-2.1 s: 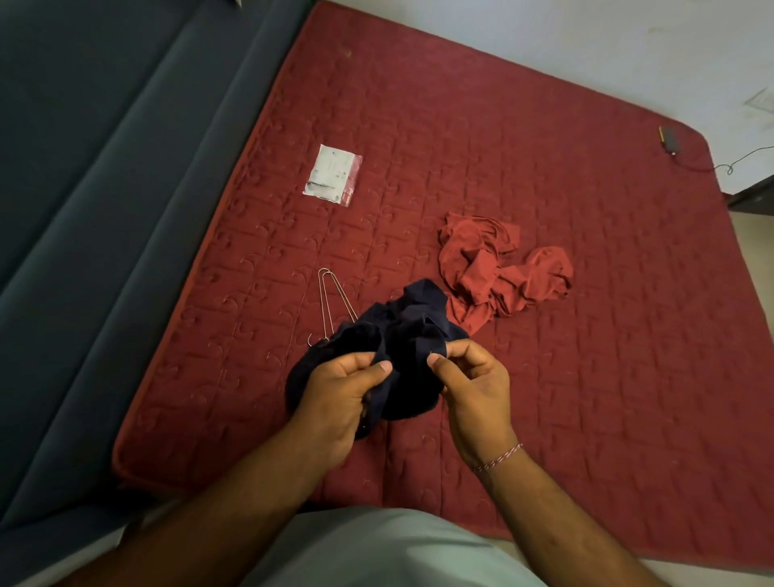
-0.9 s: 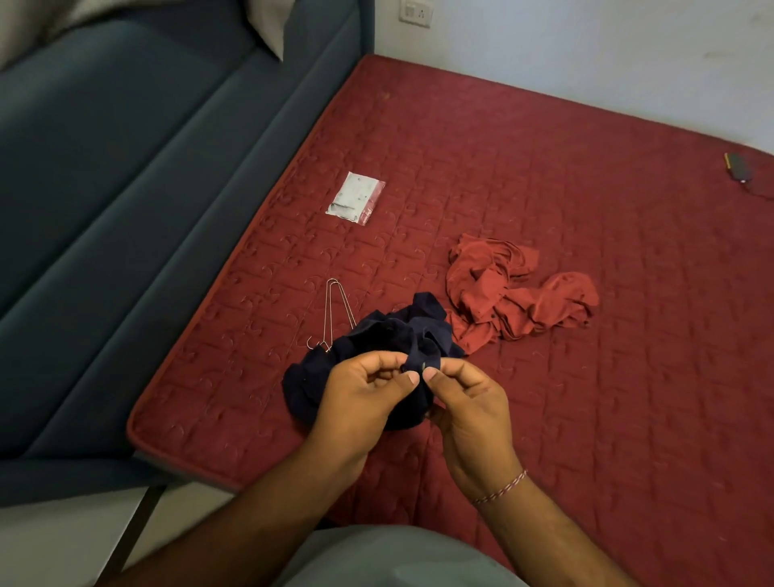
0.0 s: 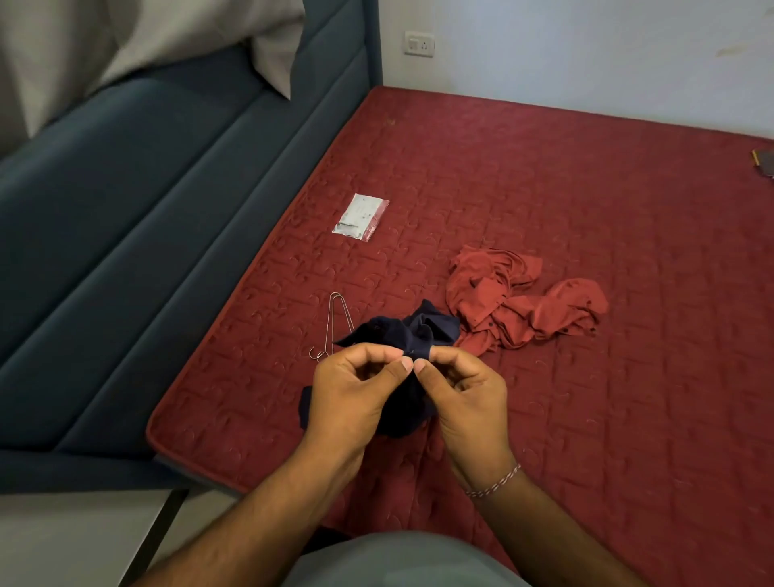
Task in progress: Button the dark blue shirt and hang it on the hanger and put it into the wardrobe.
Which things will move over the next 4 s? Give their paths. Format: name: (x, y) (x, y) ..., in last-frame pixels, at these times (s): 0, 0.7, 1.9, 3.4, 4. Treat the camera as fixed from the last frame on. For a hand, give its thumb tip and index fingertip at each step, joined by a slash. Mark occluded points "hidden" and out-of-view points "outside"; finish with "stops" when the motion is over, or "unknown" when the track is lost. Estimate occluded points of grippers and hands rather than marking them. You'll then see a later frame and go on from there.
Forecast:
dark blue shirt: (402, 381) (378, 387) (289, 347) (314, 322) (303, 356)
left hand: (408, 361)/(404, 358) (372, 366)/(378, 367) (294, 308)/(295, 318) (311, 243)/(306, 246) (317, 306)/(320, 305)
right hand: (418, 365)/(420, 355) (401, 371)/(390, 353) (290, 360)/(296, 356) (384, 259)/(383, 273) (329, 308)/(335, 309)

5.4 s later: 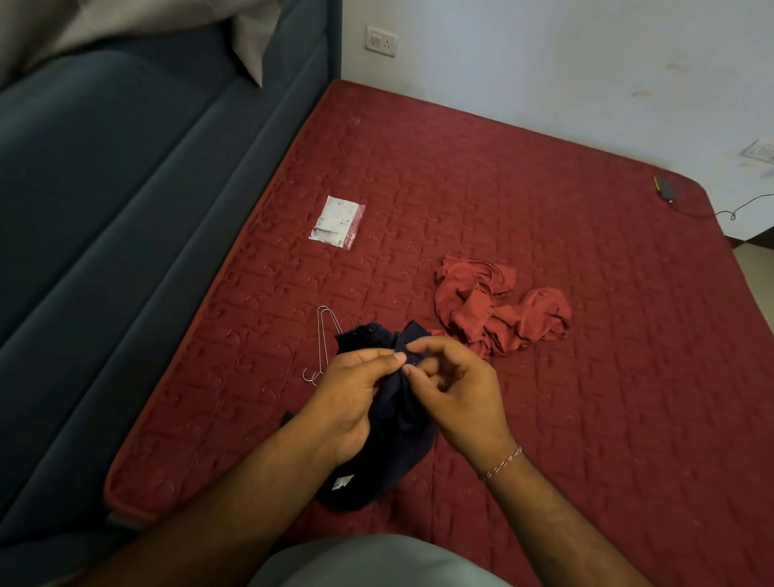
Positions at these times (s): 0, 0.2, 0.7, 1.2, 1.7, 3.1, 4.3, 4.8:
dark blue shirt: (393, 421) (396, 420) (438, 430) (496, 453) (526, 471) (508, 476) (523, 483) (523, 479)
left hand: (403, 361)/(414, 363) (407, 359)/(423, 361) (446, 369)/(468, 373) (504, 394)/(524, 398) (542, 402)/(534, 410) (435, 465)/(429, 466) (520, 383)/(528, 390) (516, 388)/(527, 396)
right hand: (406, 369)/(408, 351) (417, 369)/(418, 351) (465, 379)/(461, 365) (521, 399)/(520, 393) (553, 404)/(551, 395) (558, 431)/(583, 441) (531, 394)/(528, 391) (536, 396)/(526, 388)

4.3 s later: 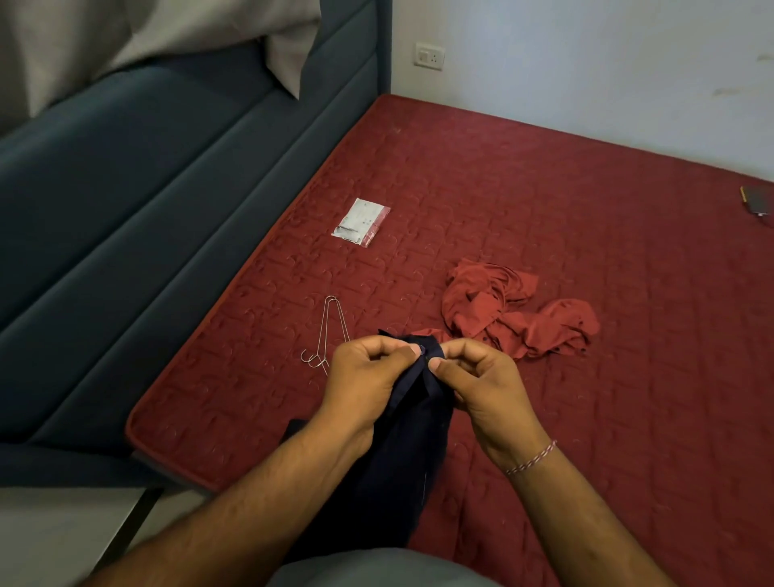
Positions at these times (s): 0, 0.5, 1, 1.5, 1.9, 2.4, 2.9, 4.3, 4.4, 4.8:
dark blue shirt: (399, 445) (399, 441) (401, 446) (389, 449) (389, 449) (388, 454) (390, 447) (285, 393) (280, 389) (271, 395)
left hand: (417, 350)/(420, 356) (416, 355)/(422, 363) (417, 367)/(429, 364) (415, 372)/(415, 346) (419, 364)/(422, 357) (414, 367)/(418, 366) (363, 426)/(358, 434) (309, 328)/(308, 337) (305, 327)/(303, 336) (296, 326)/(301, 332)
right hand: (428, 362)/(427, 360) (424, 361)/(424, 356) (421, 366)/(419, 353) (427, 371)/(420, 365) (430, 363)/(422, 359) (426, 366)/(420, 360) (434, 441)/(454, 434) (313, 337)/(314, 330) (306, 336)/(307, 327) (296, 332)/(300, 320)

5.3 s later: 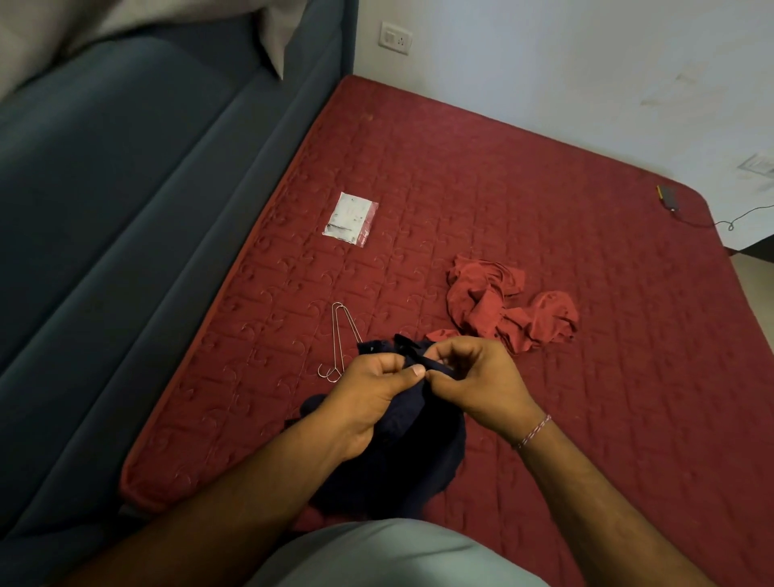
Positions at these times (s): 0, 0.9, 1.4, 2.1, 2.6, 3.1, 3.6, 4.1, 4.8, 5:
dark blue shirt: (402, 438) (406, 449) (406, 439) (414, 441) (421, 438) (421, 439) (418, 439) (416, 443) (453, 451) (467, 459)
left hand: (423, 371)/(426, 373) (425, 358)/(430, 355) (412, 402)/(397, 391) (384, 362)/(392, 368) (423, 355)/(435, 360) (424, 355)/(434, 360) (422, 355)/(438, 359) (432, 362)/(441, 362) (467, 382)/(480, 354) (486, 387)/(495, 378)
right hand: (429, 378)/(422, 367) (447, 362)/(442, 358) (459, 361)/(463, 361) (482, 386)/(484, 391) (457, 362)/(469, 336) (448, 367)/(461, 331) (436, 362)/(448, 327) (437, 370)/(448, 331) (483, 384)/(489, 370) (501, 387)/(509, 362)

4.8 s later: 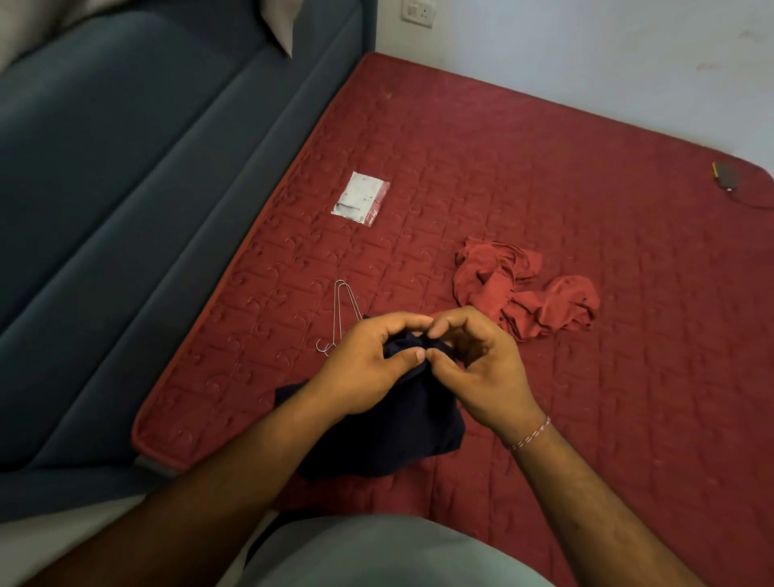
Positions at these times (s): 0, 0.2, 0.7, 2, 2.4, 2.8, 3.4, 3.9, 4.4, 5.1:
dark blue shirt: (393, 418) (410, 427) (484, 461) (503, 430) (493, 430) (488, 440) (496, 446) (499, 451) (495, 453) (488, 446)
left hand: (418, 351)/(434, 323) (441, 358)/(450, 349) (489, 394)/(486, 383) (427, 415)/(441, 387) (405, 395)/(432, 383) (457, 409)/(453, 418) (504, 402)/(500, 405) (504, 395)/(504, 403) (501, 401)/(505, 399) (483, 386)/(481, 385)
right hand: (429, 352)/(434, 337) (453, 358)/(459, 331) (489, 392)/(504, 374) (547, 366)/(557, 379) (552, 360)/(556, 367) (548, 377)/(554, 381) (517, 390)/(527, 366) (518, 386)/(529, 362) (507, 397)/(518, 366) (493, 393)/(508, 359)

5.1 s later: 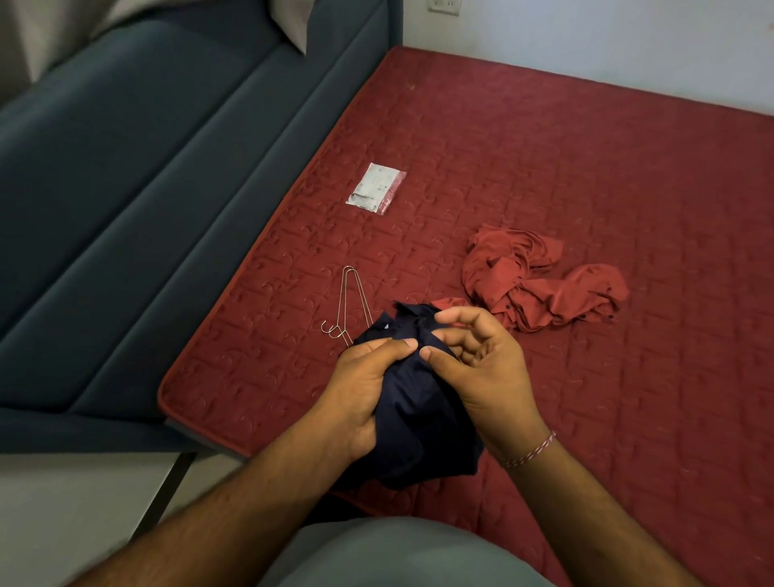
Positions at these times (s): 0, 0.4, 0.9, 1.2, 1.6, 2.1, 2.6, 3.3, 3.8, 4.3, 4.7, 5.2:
dark blue shirt: (415, 405) (414, 405) (413, 401) (411, 404) (412, 412) (400, 392) (374, 359) (357, 324) (360, 323) (363, 385) (360, 364) (366, 368)
left hand: (416, 348)/(424, 350) (417, 347)/(430, 349) (427, 351)/(433, 351) (419, 355)/(423, 325) (424, 369)/(418, 371) (397, 370)/(402, 352) (367, 374)/(385, 384) (344, 350)/(374, 321) (369, 290)/(378, 251) (345, 350)/(376, 349) (330, 312)/(345, 308) (319, 315)/(319, 316)
right hand: (421, 353)/(436, 319) (420, 353)/(435, 320) (429, 353)/(429, 326) (424, 353)/(421, 316) (436, 363)/(444, 352) (420, 364)/(426, 360) (396, 324)/(386, 305) (376, 297)/(374, 291) (397, 294)/(402, 282) (445, 370)/(451, 365) (445, 354)/(419, 332) (411, 327)/(404, 327)

